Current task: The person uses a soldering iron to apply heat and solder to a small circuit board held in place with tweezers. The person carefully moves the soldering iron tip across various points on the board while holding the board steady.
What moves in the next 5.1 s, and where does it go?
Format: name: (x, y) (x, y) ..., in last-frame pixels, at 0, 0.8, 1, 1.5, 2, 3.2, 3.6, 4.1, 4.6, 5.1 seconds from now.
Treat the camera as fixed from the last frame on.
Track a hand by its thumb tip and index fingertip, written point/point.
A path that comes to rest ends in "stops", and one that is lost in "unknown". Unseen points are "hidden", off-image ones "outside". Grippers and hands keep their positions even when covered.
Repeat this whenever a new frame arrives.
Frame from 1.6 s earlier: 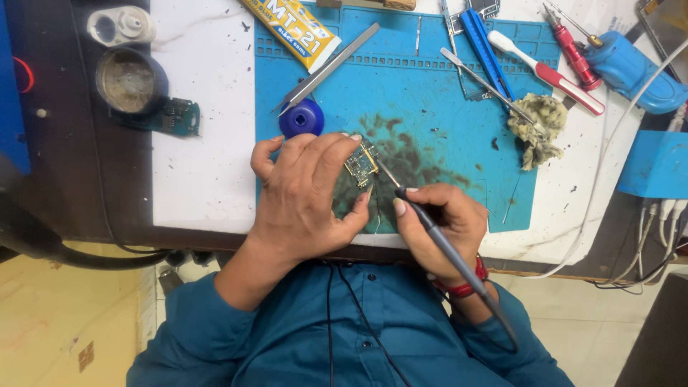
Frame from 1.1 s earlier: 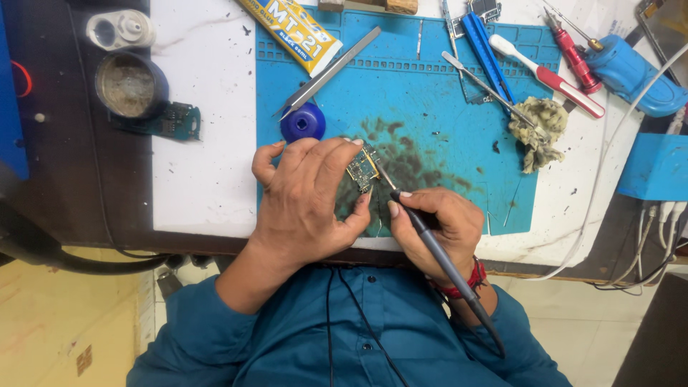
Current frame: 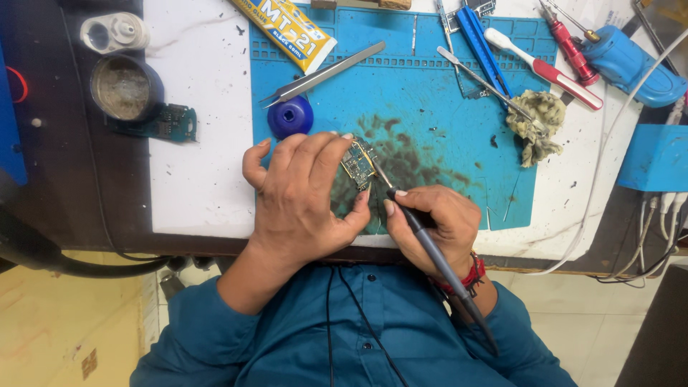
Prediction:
grey soldering iron: (426, 242) (428, 236) (426, 235) (426, 235) (426, 234) (429, 238) (427, 239) (426, 237) (451, 223) (457, 245)
round dark blue plastic container: (289, 117) (289, 117) (289, 117) (289, 117) (289, 117) (289, 117) (289, 117) (289, 117) (289, 117) (263, 105)
right hand: (390, 202)/(403, 194) (392, 197)/(406, 189) (389, 197)/(403, 188) (388, 198)/(401, 188) (389, 197)/(403, 187) (390, 200)/(404, 192) (388, 201)/(402, 191) (389, 200)/(402, 192) (419, 184)/(432, 178) (422, 201)/(430, 192)

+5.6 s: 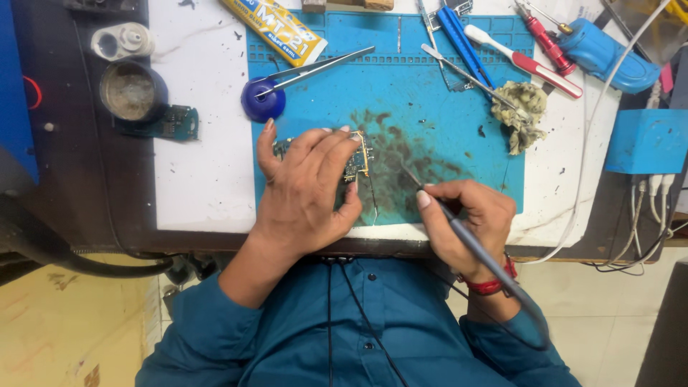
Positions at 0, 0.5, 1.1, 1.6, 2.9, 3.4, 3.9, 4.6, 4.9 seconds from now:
grey soldering iron: (464, 234) (456, 230) (446, 234) (442, 237) (439, 237) (440, 238) (441, 238) (440, 237) (447, 240)
right hand: (426, 191)/(433, 188) (420, 194)/(432, 182) (409, 198)/(421, 187) (401, 201)/(413, 197) (398, 202)/(410, 198) (399, 201)/(410, 199) (398, 200)/(410, 198) (399, 201)/(411, 199) (407, 205)/(418, 200)

